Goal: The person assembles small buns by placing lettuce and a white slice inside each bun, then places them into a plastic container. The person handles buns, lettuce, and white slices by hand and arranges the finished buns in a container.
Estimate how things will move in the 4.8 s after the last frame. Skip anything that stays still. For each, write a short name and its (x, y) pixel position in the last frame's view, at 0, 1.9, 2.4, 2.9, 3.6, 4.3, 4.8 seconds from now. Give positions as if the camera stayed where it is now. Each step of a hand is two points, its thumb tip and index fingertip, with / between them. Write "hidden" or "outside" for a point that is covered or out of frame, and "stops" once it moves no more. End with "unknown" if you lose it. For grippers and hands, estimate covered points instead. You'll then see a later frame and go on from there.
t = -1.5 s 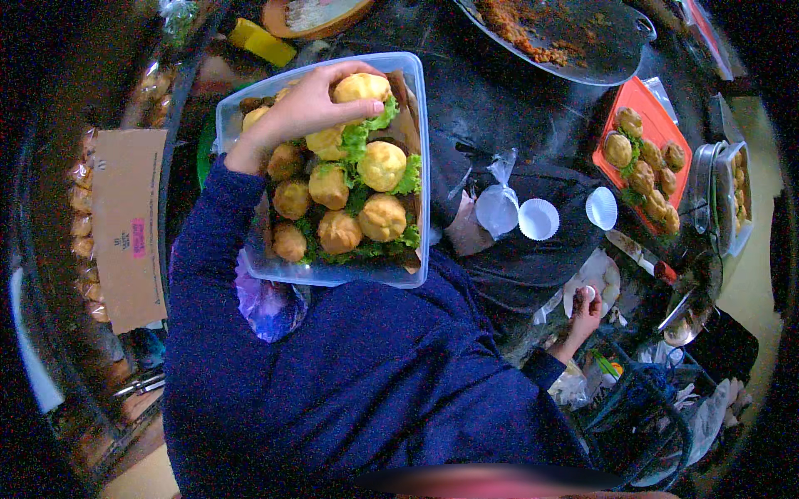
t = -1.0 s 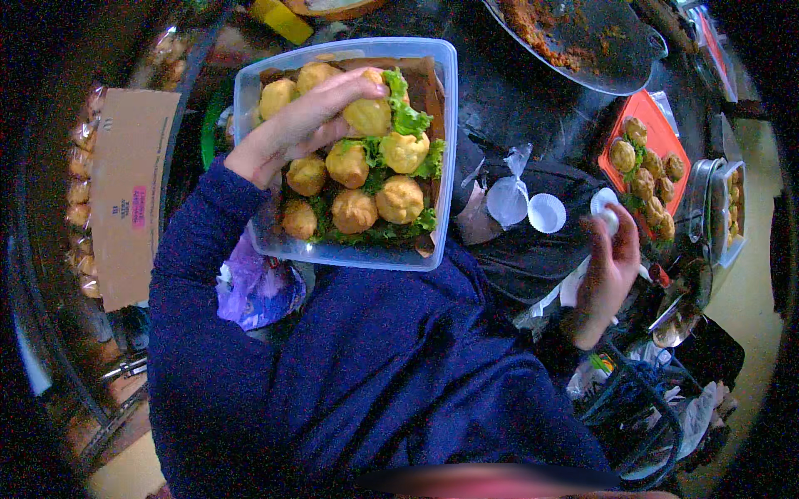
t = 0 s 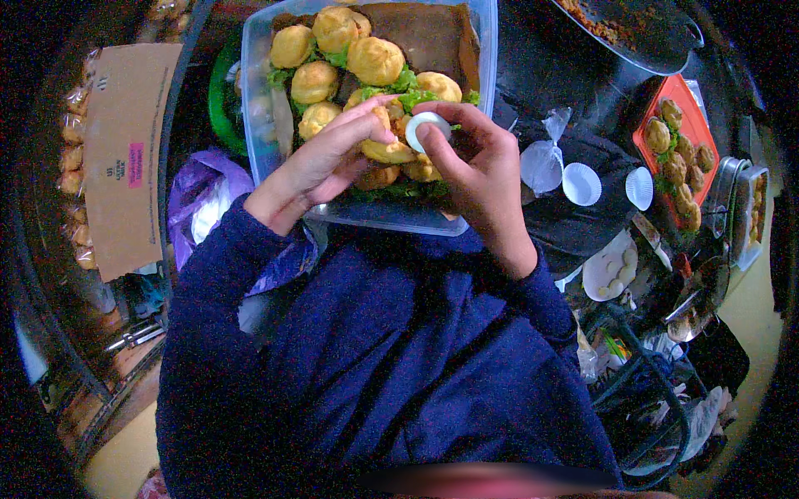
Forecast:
golden bun with lettuce: (390, 140) (393, 125) (377, 111) (515, 131) (658, 268) (656, 239) (660, 221)
left hand: (394, 131)/(402, 98) (373, 124)/(401, 95) (364, 117)/(373, 91) (511, 118)/(492, 64) (626, 168)/(627, 154) (632, 180)/(621, 166) (649, 171)/(643, 168)
right hand: (424, 128)/(423, 114) (434, 118)/(420, 100) (434, 122)/(491, 53) (500, 162)/(566, 105) (663, 274)/(668, 277) (657, 246)/(669, 245) (648, 225)/(677, 226)

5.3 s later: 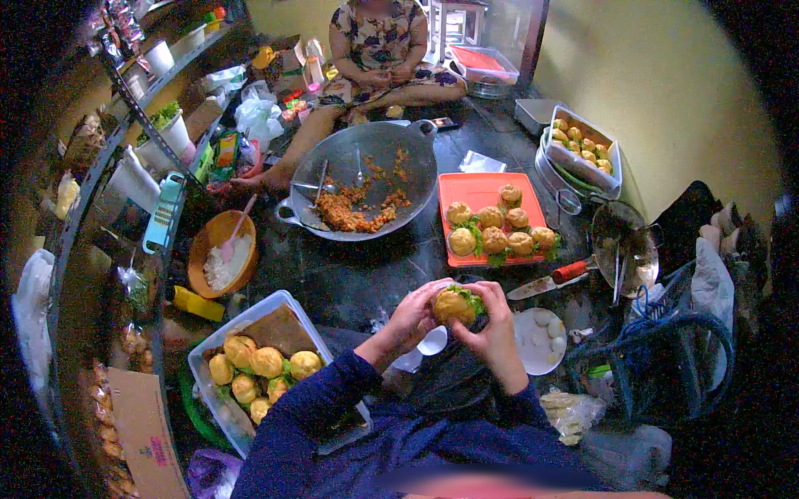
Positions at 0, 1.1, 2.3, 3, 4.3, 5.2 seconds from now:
golden bun with lettuce: (454, 307) (423, 299) (402, 308) (392, 317) (448, 202) (457, 214)
left hand: (442, 294)/(453, 280) (400, 292)/(417, 288) (378, 303)/(400, 298) (369, 307)/(395, 301) (354, 270)/(361, 254) (281, 381)/(274, 362)
right hand: (455, 320)/(467, 289) (414, 314)/(425, 277) (399, 326)/(402, 290) (388, 329)/(393, 296) (444, 196)/(455, 183) (456, 248)/(455, 234)

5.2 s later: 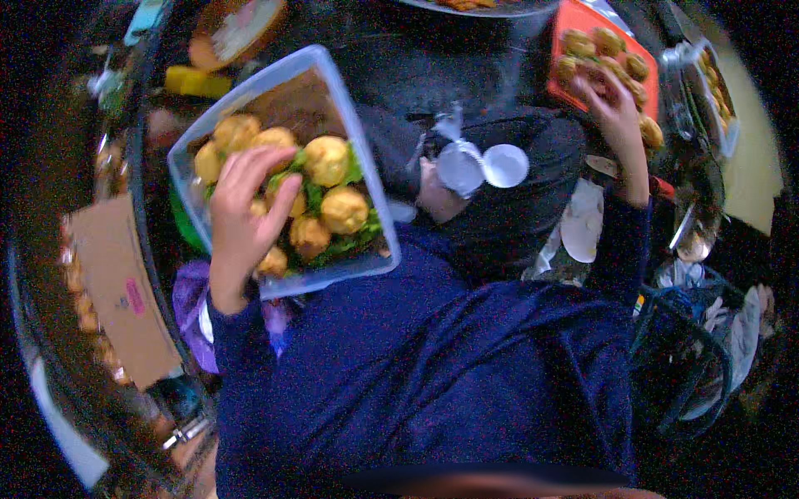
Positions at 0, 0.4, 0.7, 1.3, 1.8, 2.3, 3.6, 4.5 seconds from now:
white paper cupcake liner: (504, 166) (504, 166) (503, 161) (502, 160) (365, 193) (278, 216) (279, 174) (330, 139)
golden bun with lettuce: (327, 160) (327, 160) (327, 160) (327, 160) (327, 160) (334, 158) (296, 190) (344, 165)
left hand: (289, 179)/(283, 151) (326, 194)/(327, 161) (452, 194)/(466, 167) (457, 220)/(470, 191) (385, 204)/(382, 149) (257, 214)/(267, 184) (272, 189)/(301, 159) (336, 173)/(354, 129)
right hand: (576, 78)/(577, 62) (540, 162)/(548, 147) (520, 149)/(537, 144) (525, 149)/(536, 134) (408, 174)/(395, 138) (338, 172)/(338, 144) (298, 213)/(268, 166) (364, 187)/(363, 125)

